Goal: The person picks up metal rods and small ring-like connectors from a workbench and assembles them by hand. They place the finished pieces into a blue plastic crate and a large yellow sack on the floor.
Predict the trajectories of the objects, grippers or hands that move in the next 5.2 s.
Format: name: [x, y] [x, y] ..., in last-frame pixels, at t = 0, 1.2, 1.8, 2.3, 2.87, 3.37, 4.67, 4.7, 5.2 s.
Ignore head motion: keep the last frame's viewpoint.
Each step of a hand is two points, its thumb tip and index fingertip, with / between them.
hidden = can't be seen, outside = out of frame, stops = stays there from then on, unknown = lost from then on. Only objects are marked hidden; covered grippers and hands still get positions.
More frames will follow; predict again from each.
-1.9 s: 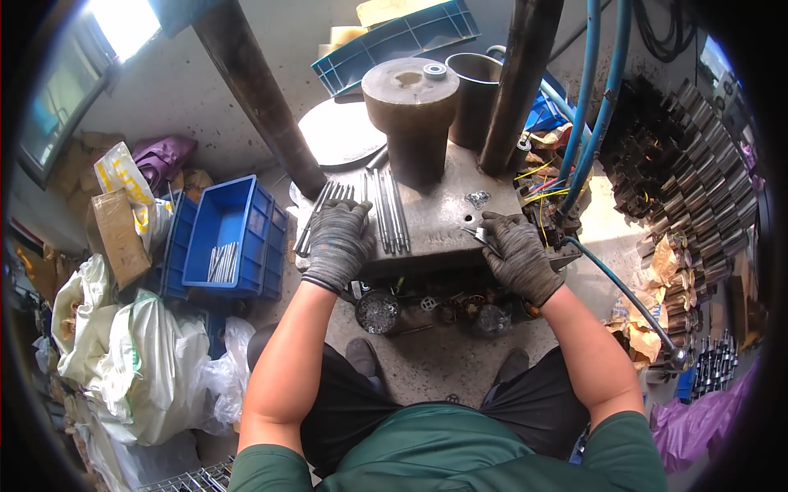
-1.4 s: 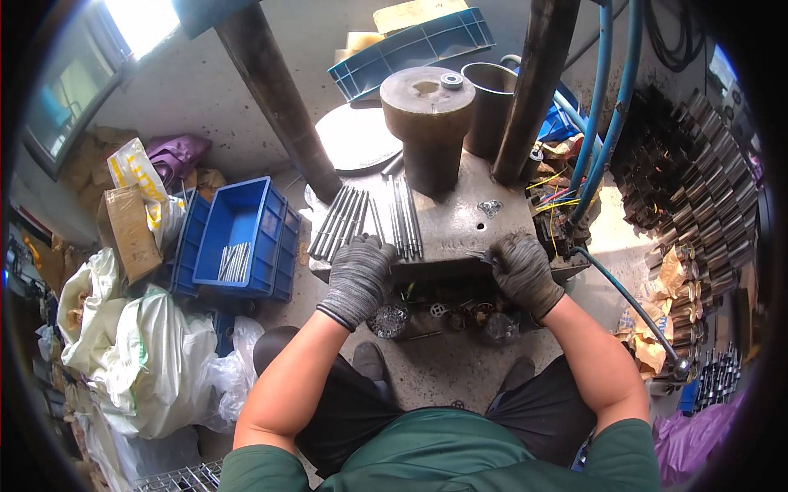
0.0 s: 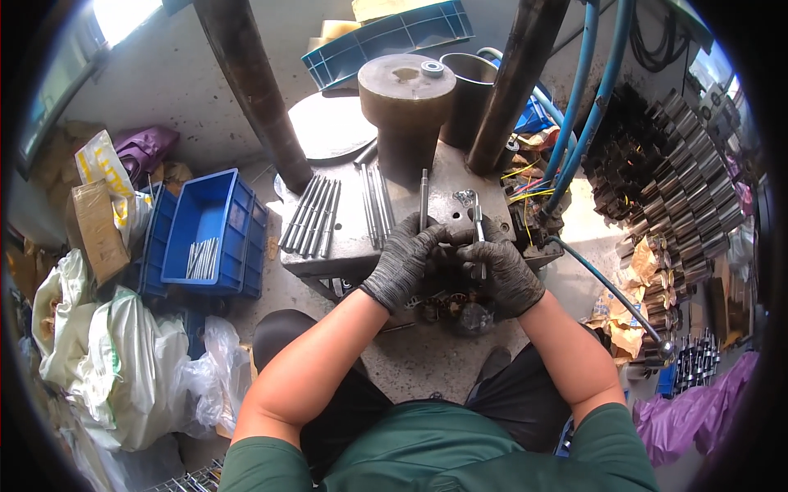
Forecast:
metal snap-ring pliers: [479, 229] [490, 223] [490, 244] [467, 260] [455, 261] [491, 202] [497, 175] stops
single steel rod: [424, 207] [426, 210] [450, 233] [453, 233] [435, 227] [417, 209] [416, 216] stops
left hand: [444, 229]/[441, 229] [416, 232]/[424, 233] [430, 247]/[434, 234] [430, 245]/[445, 229] [412, 235]/[435, 220] [420, 233]/[420, 202] [422, 240]/[425, 210] stops
right hand: [469, 247]/[464, 213] [491, 237]/[484, 208] [496, 260]/[484, 233] [474, 280]/[457, 250] [461, 286]/[439, 253] [490, 212]/[493, 196] [487, 195]/[493, 183] [487, 194]/[493, 183] [481, 194]/[484, 183]

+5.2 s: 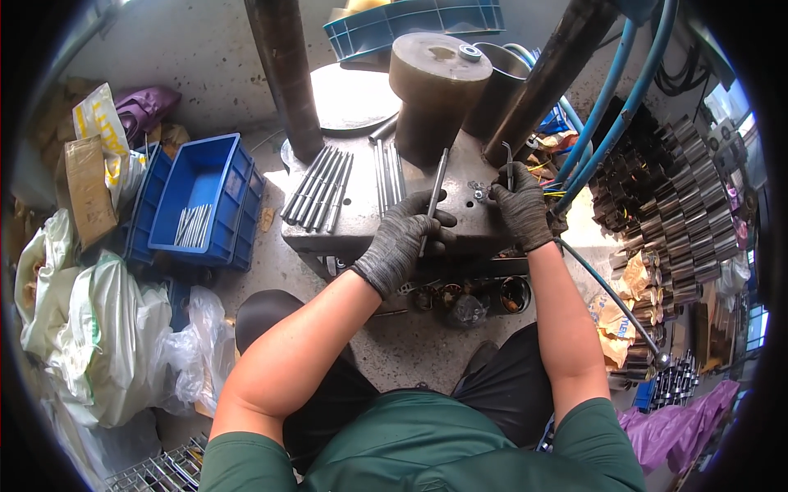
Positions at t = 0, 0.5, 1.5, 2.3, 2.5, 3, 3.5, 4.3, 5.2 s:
metal snap-ring pliers: [510, 170] [519, 166] [506, 183] [506, 192] [475, 217] [473, 217] [491, 205] [486, 243] [490, 245]
single steel rod: [433, 200] [435, 188] [465, 174] [425, 169] [415, 172] [414, 175] [433, 171] [460, 222] [424, 203]
small metal snap ring: hidden hidden hidden hidden [441, 194] [438, 203] [459, 179] [449, 232] hidden
left hand: [437, 228]/[441, 197] [444, 213]/[449, 198] [480, 193]/[476, 192] [444, 189]/[440, 188] [433, 189]/[431, 191] [429, 193]/[425, 195] [436, 192]/[440, 186] [444, 230]/[452, 224] [429, 221]/[434, 213]
right hand: [494, 186]/[498, 176] [494, 182]/[501, 162] [483, 200]/[487, 178] [495, 219]/[496, 174] [489, 239]/[483, 197] [490, 232]/[480, 203] [503, 225]/[496, 195] [495, 262]/[483, 231] [491, 275]/[472, 243]

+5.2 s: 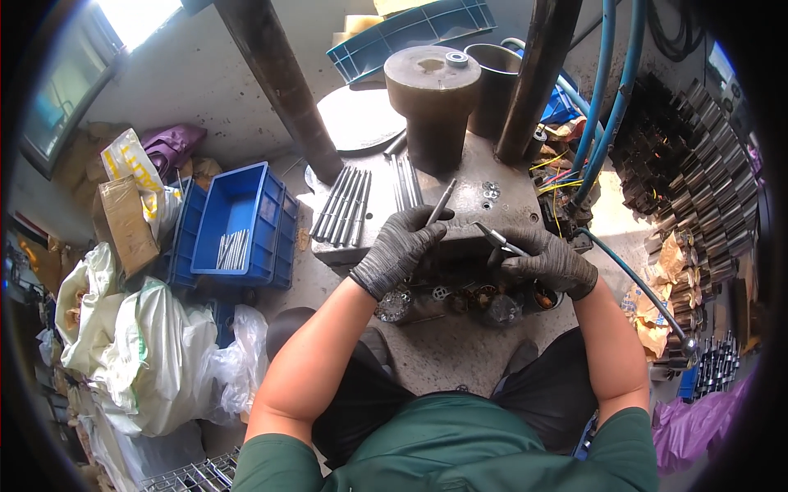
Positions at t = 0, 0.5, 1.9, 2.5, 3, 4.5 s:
metal snap-ring pliers: [504, 242] [524, 240] [554, 212] [560, 185] [551, 193] [542, 203]
bundle of steel rods: [341, 205] [344, 198] [324, 200] [299, 190] [221, 240] [216, 260]
left hand: [443, 226]/[449, 218] [369, 218]/[334, 184] [353, 202]/[340, 193] [338, 189]/[327, 180] [236, 237]/[228, 233] [205, 260]/[200, 253]
right hand: [506, 272]/[488, 243] [523, 265]/[516, 252] [544, 226]/[540, 213] [546, 193]/[552, 176] [542, 204]/[550, 186] [527, 214]/[538, 190]

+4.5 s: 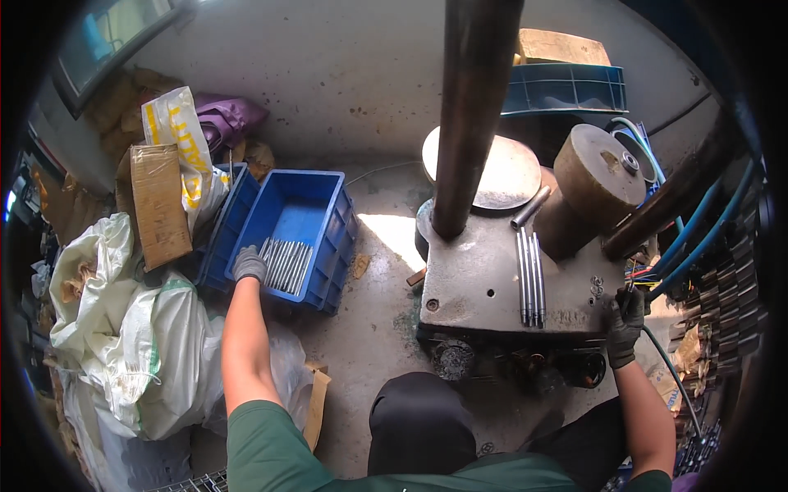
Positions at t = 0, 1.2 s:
metal snap-ring pliers: [627, 299] [608, 314]
bundle of steel rods: [268, 261] [318, 294]
left hand: [256, 258]/[251, 248] [497, 263]/[491, 235]
right hand: [611, 306]/[627, 286] [609, 322]/[614, 309]

